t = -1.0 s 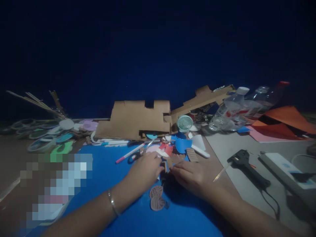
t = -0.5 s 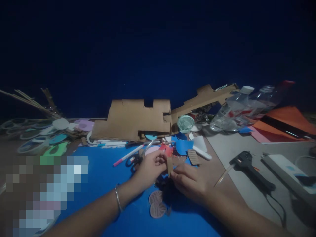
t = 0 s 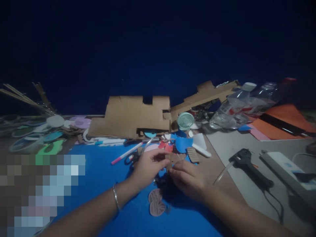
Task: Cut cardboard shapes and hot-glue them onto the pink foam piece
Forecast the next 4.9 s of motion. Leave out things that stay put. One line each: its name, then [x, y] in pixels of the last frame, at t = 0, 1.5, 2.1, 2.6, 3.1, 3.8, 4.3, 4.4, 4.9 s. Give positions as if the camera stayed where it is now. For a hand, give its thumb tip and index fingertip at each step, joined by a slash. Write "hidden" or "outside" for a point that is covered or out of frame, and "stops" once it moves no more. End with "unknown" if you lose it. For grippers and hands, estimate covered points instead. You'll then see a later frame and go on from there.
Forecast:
small brown cardboard strip: [171, 161] hidden hidden hidden hidden hidden hidden hidden [155, 147]
black-handled scissors: [137, 154] [137, 154] [137, 154] [137, 154] [137, 154] [143, 158] [161, 149] [166, 147] [171, 138]
left hand: [169, 161]/[171, 154] [175, 175]/[176, 171] [173, 168]/[178, 172] [158, 151]/[161, 148] [182, 209]/[195, 210] [181, 202]/[196, 200] [157, 154]/[155, 141] [156, 151]/[154, 142] [159, 150]/[159, 144]
right hand: [173, 176]/[171, 175] [171, 177]/[175, 182] [172, 180]/[177, 192] [165, 156]/[164, 170] [138, 166]/[134, 161] [142, 162]/[143, 167] unknown

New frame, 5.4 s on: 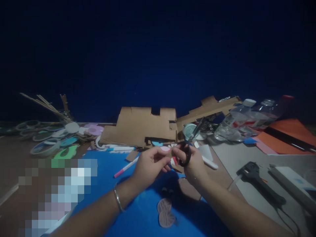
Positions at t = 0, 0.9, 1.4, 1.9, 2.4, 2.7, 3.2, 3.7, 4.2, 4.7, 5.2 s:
small brown cardboard strip: [163, 149] [158, 139] [162, 145] [162, 146] [162, 147] [163, 147] [163, 149] [164, 151] [162, 149] [161, 151] [162, 152]
black-handled scissors: [188, 144] [168, 163] [167, 165] [168, 167] [168, 167] stops
left hand: [172, 158]/[170, 156] [156, 145]/[154, 157] [158, 149]/[159, 160] [159, 152]/[160, 164] [159, 153]/[162, 166] [159, 153]/[159, 167] [161, 155]/[162, 170] [162, 157]/[163, 173] [157, 151]/[162, 157] [158, 153]/[161, 163] [159, 155]/[160, 167]
right hand: [173, 149]/[175, 151] [162, 173]/[164, 174] [157, 178]/[163, 180] [158, 179]/[165, 180] [157, 180]/[166, 179] [158, 179]/[168, 180] [158, 180]/[166, 179] [159, 181]/[167, 180] [157, 179]/[164, 178] [157, 180]/[167, 182] [157, 181]/[165, 182]

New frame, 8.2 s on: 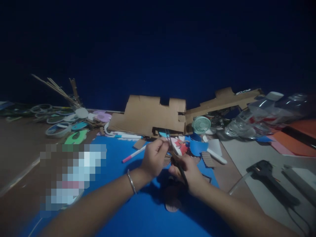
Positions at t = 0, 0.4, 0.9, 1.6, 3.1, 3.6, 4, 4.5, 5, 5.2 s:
small brown cardboard strip: [169, 145] [170, 148] [170, 149] [170, 152] hidden hidden hidden [127, 149] stops
black-handled scissors: [175, 157] [175, 158] [175, 158] [174, 157] [213, 131] [222, 170] [211, 178] [196, 174] [194, 177] [194, 177]
left hand: [167, 142]/[171, 150] [167, 144]/[168, 154] [167, 144]/[165, 157] [166, 143]/[165, 156] [163, 134]/[155, 144] [132, 141]/[129, 147] [133, 143]/[127, 143] [173, 192]/[168, 189] [168, 186]/[165, 183] [163, 165]/[162, 165]
right hand: [165, 169]/[174, 170] [165, 168]/[173, 171] [164, 167]/[172, 169] [164, 164]/[169, 172] [195, 141]/[200, 127] [213, 183]/[209, 149] [215, 186]/[209, 178] [215, 189]/[210, 180] [216, 156]/[212, 154] [215, 157]/[214, 156]

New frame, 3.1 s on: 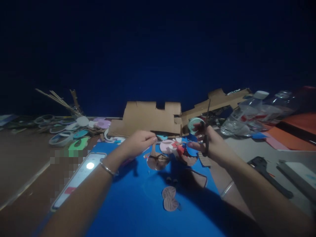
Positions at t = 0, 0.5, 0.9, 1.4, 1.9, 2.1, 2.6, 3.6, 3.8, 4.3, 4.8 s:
black-handled scissors: [205, 132] [217, 169] [208, 178] [194, 175] [192, 177] stops
white utility knife: [212, 155] [212, 155] [212, 155] [212, 155] [212, 155] [210, 153] [236, 136] [202, 116] [211, 114] [290, 127] hidden
round pink foam piece: [167, 147] [167, 147] [167, 147] [167, 147] [167, 147] [167, 147] [170, 143] [175, 132] [173, 134] [167, 130] [166, 130]
left hand: [157, 138]/[151, 147] [131, 146]/[128, 152] [132, 147]/[127, 148] [170, 192]/[166, 189] [165, 186]/[162, 184] [160, 167]/[160, 167] [168, 144]/[168, 137] [169, 141]/[181, 116] [171, 142]/[180, 121] [180, 144]/[169, 116] [181, 140]/[165, 114]
right hand: [187, 142]/[193, 128] [207, 181]/[203, 149] [210, 184]/[205, 177] [212, 187]/[206, 179] [212, 155]/[208, 154] [211, 156]/[210, 155] [236, 149]/[222, 141] [183, 129]/[190, 120] [190, 120]/[195, 117] [214, 122]/[216, 126] [202, 149]/[205, 136]

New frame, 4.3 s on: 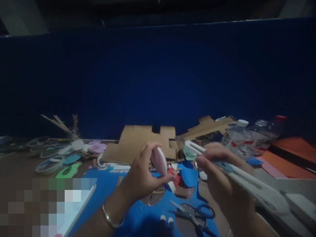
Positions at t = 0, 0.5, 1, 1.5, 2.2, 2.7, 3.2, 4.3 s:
round pink foam piece: [159, 161] [159, 162] [166, 172] [163, 172] [163, 174] [162, 174] [161, 173] [153, 192]
left hand: [172, 176]/[162, 147] [171, 173]/[158, 145] [169, 168]/[165, 159] [169, 169]/[168, 163] [168, 170]/[168, 163] [168, 170]/[166, 162] [167, 168]/[166, 162] [156, 161]/[158, 182]
right hand: [199, 157]/[200, 161] [188, 186]/[188, 174] [202, 156]/[199, 159] [197, 159]/[196, 163] [196, 162]/[193, 164] [197, 164]/[195, 168] [200, 164]/[199, 170] [198, 191]/[193, 196]

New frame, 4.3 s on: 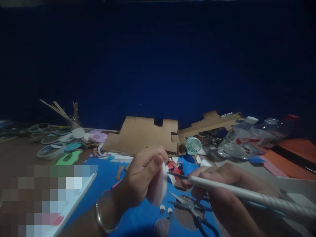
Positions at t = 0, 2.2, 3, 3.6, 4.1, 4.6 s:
white utility knife: [247, 195] [223, 213] hidden hidden [228, 213] [240, 203]
round pink foam piece: [158, 184] [160, 169] [162, 169] [165, 169] [164, 169] [163, 165]
left hand: [162, 152]/[163, 173] [155, 156]/[160, 162] [158, 159]/[161, 162] [160, 163]/[162, 161] [159, 160]/[160, 159] [158, 160]/[159, 158]
right hand: [212, 187]/[205, 192] [202, 199]/[201, 193] unknown

